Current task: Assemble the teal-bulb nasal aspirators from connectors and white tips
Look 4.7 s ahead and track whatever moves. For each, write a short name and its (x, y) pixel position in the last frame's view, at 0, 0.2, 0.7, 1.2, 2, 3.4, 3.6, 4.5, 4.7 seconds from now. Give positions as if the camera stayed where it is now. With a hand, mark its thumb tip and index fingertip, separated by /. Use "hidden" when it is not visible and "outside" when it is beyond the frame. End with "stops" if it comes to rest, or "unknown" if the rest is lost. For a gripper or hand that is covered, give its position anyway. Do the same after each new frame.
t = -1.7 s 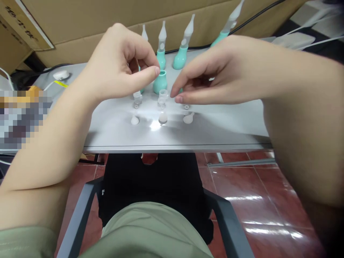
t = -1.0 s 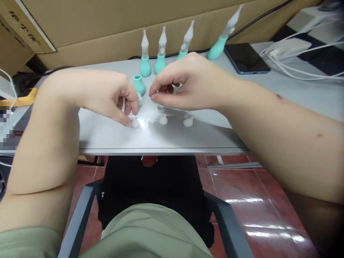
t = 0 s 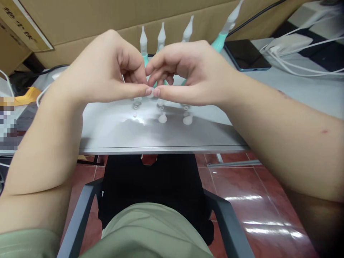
white nozzle tip: (151, 92) (154, 86) (141, 90) (127, 98) (140, 85) (145, 72) (145, 72) (145, 79) (145, 77)
tiny translucent insert: (135, 115) (135, 115) (135, 115) (136, 112) hidden (149, 70) (148, 70) hidden hidden
left hand: (151, 94)/(138, 95) (157, 90)/(140, 92) (148, 91)/(133, 97) (120, 97)/(118, 99) (141, 89)/(129, 94) (144, 83)/(146, 82) (151, 86)/(146, 81) (145, 88)/(138, 91) (148, 88)/(138, 89)
right hand: (150, 95)/(143, 84) (148, 96)/(149, 84) (147, 99)/(150, 88) (142, 114)/(148, 118) (152, 95)/(154, 94) (140, 74)/(151, 69) (135, 75)/(152, 71) (142, 85)/(155, 76) (140, 85)/(154, 75)

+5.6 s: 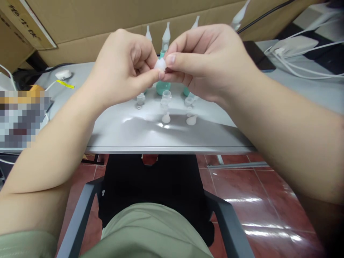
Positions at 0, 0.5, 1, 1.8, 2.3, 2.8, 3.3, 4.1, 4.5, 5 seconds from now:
white nozzle tip: (161, 65) (163, 67) (165, 69) (169, 72) (169, 72) (168, 73) (167, 76) (166, 77) (165, 80) (142, 97)
left hand: (165, 85)/(147, 82) (184, 106)/(197, 79) (167, 90)/(172, 78) (175, 78)/(161, 84) (230, 97)/(231, 78) (176, 85)/(165, 88) (173, 93)/(169, 85) (193, 96)/(192, 80) (161, 84)/(154, 89) (140, 98)/(142, 101)
right hand: (152, 73)/(166, 62) (160, 59)/(169, 59) (163, 70)/(173, 61) (161, 78)/(177, 65) (168, 79)/(179, 67) (164, 81)/(179, 61) (164, 79)/(177, 66) (163, 83)/(176, 66) (163, 94)/(177, 69) (156, 87)/(160, 81)

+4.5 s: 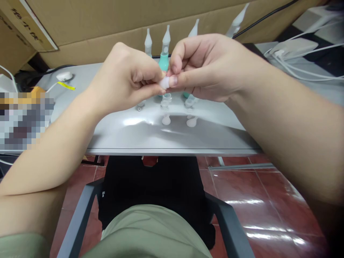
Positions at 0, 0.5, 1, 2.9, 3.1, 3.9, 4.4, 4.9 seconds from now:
white nozzle tip: (165, 83) (142, 100) (141, 121) stops
clear connector tube: (141, 104) (141, 104) (141, 104) (163, 63) (161, 57) (161, 70) (162, 62) (162, 60)
small clear valve cap: (140, 109) (140, 109) hidden hidden hidden (165, 70) (167, 63) (167, 65)
left hand: (161, 87)/(154, 92) (140, 100)/(143, 103) (138, 120)/(141, 120) (168, 81)/(160, 67) (162, 73)/(165, 59) (195, 70)/(186, 46) (174, 69)/(163, 48) (180, 67)/(164, 56)
right hand: (163, 97)/(177, 73) (156, 90)/(160, 84) (164, 80)/(153, 82) unknown

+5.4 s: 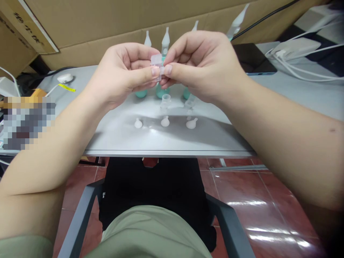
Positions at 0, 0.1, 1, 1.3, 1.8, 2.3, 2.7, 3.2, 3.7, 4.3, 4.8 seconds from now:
clear connector tube: (156, 67) (157, 68) (161, 63) (159, 69) (159, 71) (158, 76) (159, 73) (158, 77) (161, 71) (163, 63) (170, 65)
small clear valve cap: (162, 70) (162, 71) (161, 71) hidden hidden hidden hidden hidden hidden hidden (172, 71)
teal bulb: (141, 92) (141, 92) (141, 92) (141, 92) (141, 92) (141, 92) (141, 92) (141, 92) (141, 92) (141, 87) (144, 80)
left hand: (175, 73)/(159, 62) (177, 72)/(160, 65) (166, 77)/(172, 62) (166, 86)/(166, 82) (154, 85)/(160, 82) (155, 84)/(164, 79) (153, 84)/(167, 74) (149, 85)/(160, 84) (152, 85)/(163, 82) (138, 93)/(140, 82) (156, 87)/(156, 84)
right hand: (149, 62)/(168, 67) (148, 68)/(167, 68) (156, 73)/(163, 44) (155, 74)/(164, 56) (152, 69)/(167, 61) (147, 80)/(174, 67) (150, 79)/(175, 67) (149, 85)/(175, 70) (151, 81)/(177, 65) (154, 79)/(157, 59) (158, 59)/(169, 57)

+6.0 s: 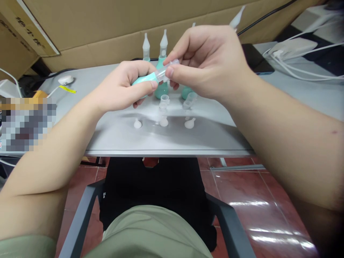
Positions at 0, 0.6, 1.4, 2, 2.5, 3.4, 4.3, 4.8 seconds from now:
clear connector tube: (167, 70) (169, 65) (166, 65) (166, 68) (166, 69) (163, 74) (157, 70) (147, 64)
small clear valve cap: hidden hidden (165, 63) (166, 67) (165, 69) (164, 73) (156, 70) (146, 65)
teal bulb: (145, 82) (143, 83) (146, 83) (145, 85) (144, 85) (143, 84) (141, 81) (137, 73)
left hand: (166, 83)/(152, 92) (149, 87)/(155, 89) (157, 89)/(152, 90) (165, 87)/(153, 94) (160, 83)/(153, 93) (160, 86)/(161, 87) (168, 87)/(156, 86) (143, 78)/(141, 77)
right hand: (148, 76)/(169, 67) (160, 78)/(187, 60) (156, 83)/(170, 55) (157, 83)/(185, 58) (160, 85)/(180, 63) (154, 84)/(175, 69) (152, 76)/(170, 68) (146, 105)/(142, 111)

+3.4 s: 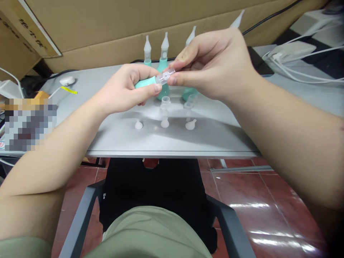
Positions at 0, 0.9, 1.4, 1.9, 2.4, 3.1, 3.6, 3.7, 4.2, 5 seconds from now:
white nozzle tip: (139, 125) (139, 125) (139, 125) (153, 92) (170, 66) (171, 66) (172, 69) (172, 70) (170, 75) (171, 73)
clear connector tube: (166, 76) (160, 72) (149, 66) (152, 72) (158, 74) (158, 74) (159, 76) (159, 76) stops
small clear valve cap: (166, 75) (159, 72) (148, 67) (151, 74) (154, 75) (155, 74) (156, 76) (155, 77) stops
teal bulb: (145, 85) (143, 82) (139, 75) (140, 79) (142, 83) stops
left hand: (162, 87)/(162, 89) (170, 88)/(158, 88) (145, 79)/(143, 79) (151, 83)/(148, 86) (165, 83)/(158, 87) (170, 80)/(151, 84) (162, 84)/(151, 86) (162, 85)/(150, 86) (161, 89)/(151, 87) (157, 86)/(153, 84)
right hand: (157, 86)/(177, 71) (154, 78)/(172, 71) (148, 107)/(144, 112) (158, 85)/(152, 92) (173, 66)/(171, 63) (162, 74)/(166, 67) (158, 82)/(166, 74) (160, 80)/(166, 72) (161, 89)/(165, 76) (159, 82)/(165, 71)

